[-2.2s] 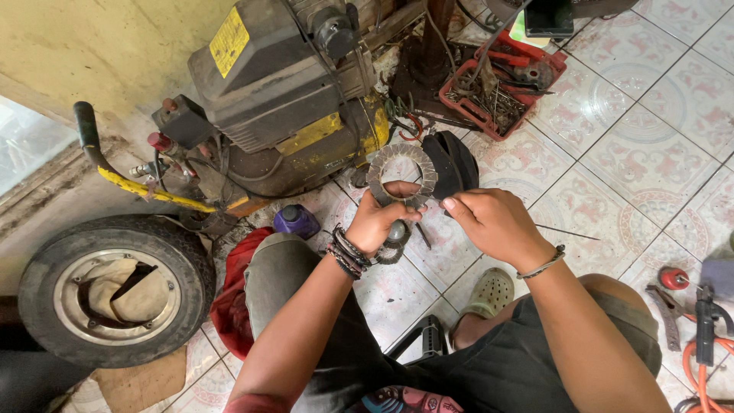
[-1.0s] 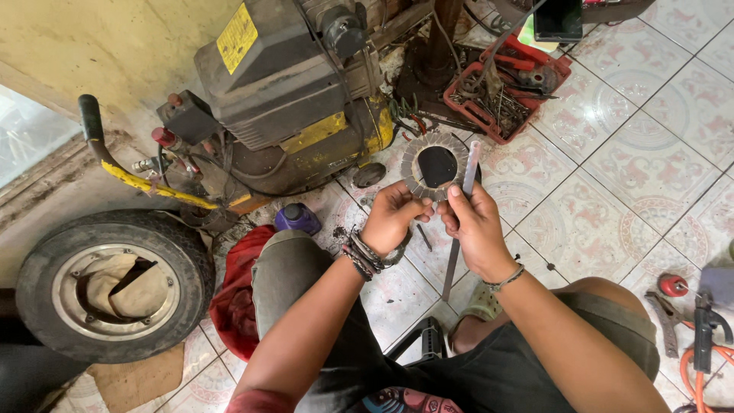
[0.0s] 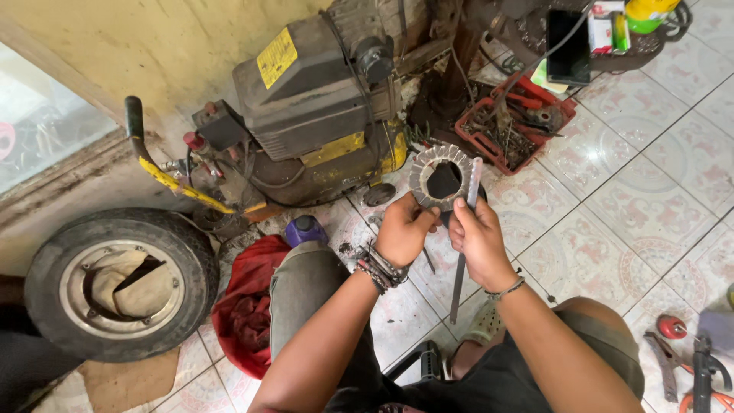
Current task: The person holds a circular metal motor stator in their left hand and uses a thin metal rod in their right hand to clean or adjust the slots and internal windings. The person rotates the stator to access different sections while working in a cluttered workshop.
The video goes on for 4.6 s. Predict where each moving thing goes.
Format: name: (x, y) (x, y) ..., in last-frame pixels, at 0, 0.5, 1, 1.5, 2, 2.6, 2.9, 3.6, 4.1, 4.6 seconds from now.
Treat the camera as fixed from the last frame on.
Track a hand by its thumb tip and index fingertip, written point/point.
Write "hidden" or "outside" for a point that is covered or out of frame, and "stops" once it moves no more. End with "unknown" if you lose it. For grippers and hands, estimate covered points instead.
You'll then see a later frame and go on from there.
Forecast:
grooved circular metal ring (stator): (443, 178) (443, 131) (441, 100) (442, 92) (436, 104) (427, 110) (434, 117) (437, 122) (428, 114) (436, 121)
thin flat metal blade: (466, 239) (491, 213) (486, 159) (465, 161) (446, 152) (441, 159) stops
left hand: (431, 211)/(433, 213) (437, 170)/(441, 172) (435, 139)/(440, 140) (433, 132)/(415, 147) (429, 140)/(416, 156) (423, 146)/(418, 154) (427, 152)/(417, 167) (427, 156)/(408, 171) (420, 151)/(415, 162) (427, 156)/(426, 161)
right hand: (459, 198)/(457, 213) (507, 171)/(489, 171) (484, 170)/(482, 140) (466, 179)/(469, 142) (461, 180)/(449, 149) (462, 189)/(445, 161) stops

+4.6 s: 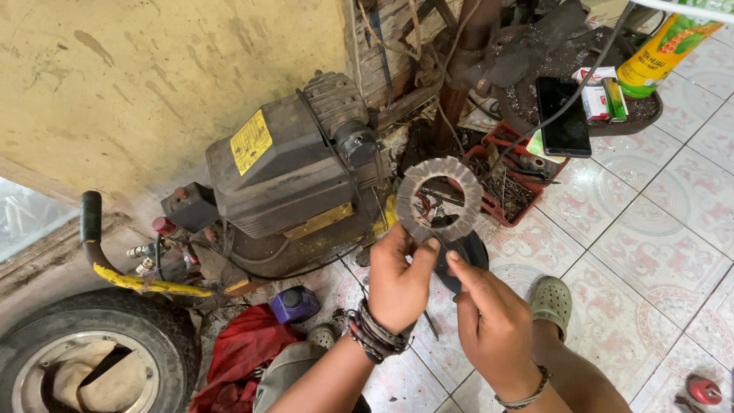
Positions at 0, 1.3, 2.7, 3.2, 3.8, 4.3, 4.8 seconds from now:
grooved circular metal ring (stator): (439, 201) (450, 209) (437, 201) (428, 197) (424, 199) (442, 213) (445, 213)
left hand: (430, 241)/(429, 246) (439, 248)/(436, 260) (427, 243)/(427, 250) (424, 239)/(424, 250) (423, 238)/(425, 234) (433, 249)/(436, 258) (435, 252)/(434, 264)

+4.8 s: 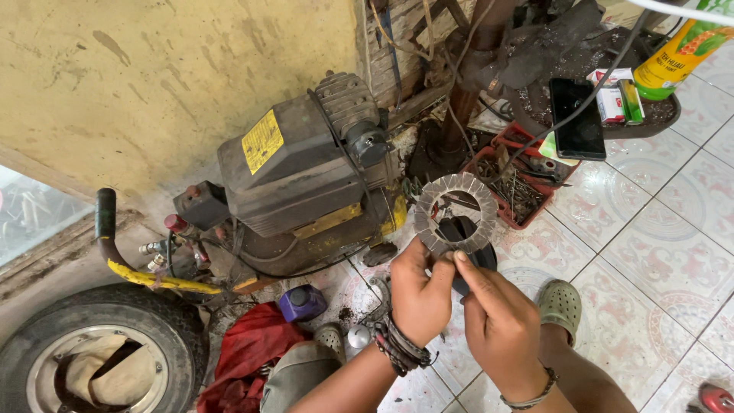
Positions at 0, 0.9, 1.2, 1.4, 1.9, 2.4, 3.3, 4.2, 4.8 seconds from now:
grooved circular metal ring (stator): (456, 215) (459, 221) (429, 199) (462, 218) (439, 202) (429, 197) (414, 191) (413, 191) (446, 213)
thin flat metal blade: (454, 250) (453, 250) (447, 253) (456, 248) (450, 251) (448, 253) (440, 253) (440, 254) (446, 250)
left hand: (446, 254)/(444, 266) (448, 260)/(447, 272) (427, 239)/(432, 239) (449, 258)/(450, 266) (435, 241)/(440, 236) (426, 239)/(430, 243) (412, 232)/(413, 239) (411, 233)/(411, 238) (439, 252)/(441, 255)

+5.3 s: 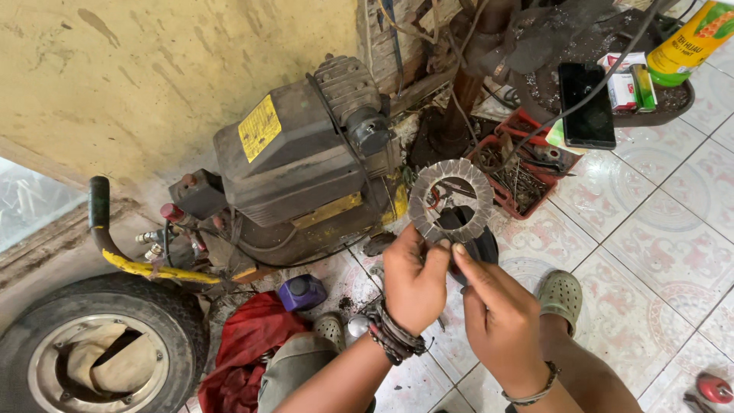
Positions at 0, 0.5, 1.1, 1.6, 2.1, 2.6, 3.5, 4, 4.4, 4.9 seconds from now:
grooved circular metal ring (stator): (452, 202) (427, 187) (410, 180) (406, 182) (414, 170) (444, 184) (419, 174) (439, 185) (427, 182) (434, 183)
thin flat metal blade: (452, 241) (445, 245) (441, 247) (443, 245) (480, 232) (473, 237) (451, 239) stops
left hand: (442, 243)/(446, 244) (424, 229)/(429, 224) (410, 223)/(410, 230) (408, 224)/(410, 231) (410, 213)/(416, 219) (426, 222)/(439, 232) (411, 211)/(417, 233) (428, 219)/(430, 244) (416, 216)/(418, 250) (420, 218)/(407, 249)
right hand: (479, 279)/(459, 248) (472, 282)/(453, 252) (471, 284)/(451, 254) (474, 282)/(455, 253) (498, 271)/(490, 242) (497, 273)/(484, 244) (486, 278)/(459, 245) stops

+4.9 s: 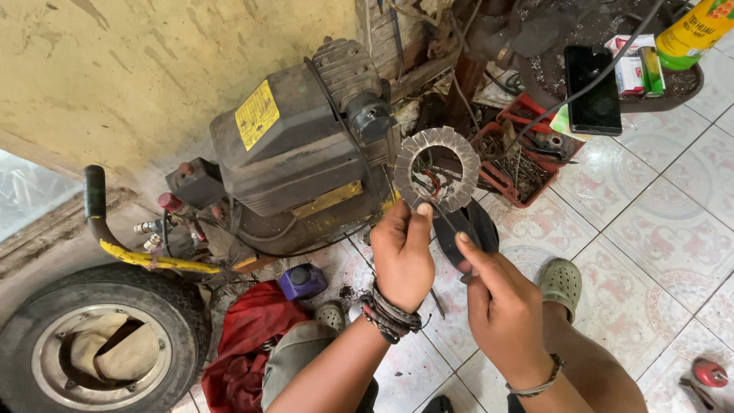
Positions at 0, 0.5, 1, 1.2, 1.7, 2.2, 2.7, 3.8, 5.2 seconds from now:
grooved circular metal ring (stator): (437, 171) (438, 175) (445, 179) (447, 181) (446, 179) (440, 174) (451, 184) (432, 171) (453, 184)
left hand: (422, 207)/(410, 238) (423, 209)/(410, 242) (430, 213)/(423, 240) (432, 214)/(419, 244) (432, 213)/(423, 242) (424, 209)/(417, 240) (436, 218)/(434, 240) (420, 207)/(406, 241) (438, 219)/(426, 249)

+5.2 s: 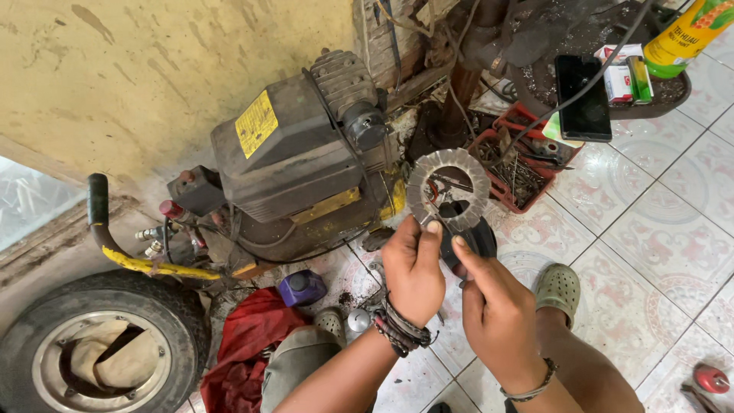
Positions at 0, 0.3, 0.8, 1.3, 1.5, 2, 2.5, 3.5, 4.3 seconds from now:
grooved circular metal ring (stator): (447, 190) (456, 198) (437, 186) (435, 185) (442, 195) (412, 173) (416, 175) (429, 186) (447, 198)
left hand: (433, 224)/(422, 253) (440, 230)/(431, 258) (425, 220)/(416, 250) (421, 219)/(414, 248) (429, 227)/(417, 257) (400, 208)/(393, 237) (404, 208)/(415, 217) (415, 219)/(423, 231) (432, 229)/(420, 259)

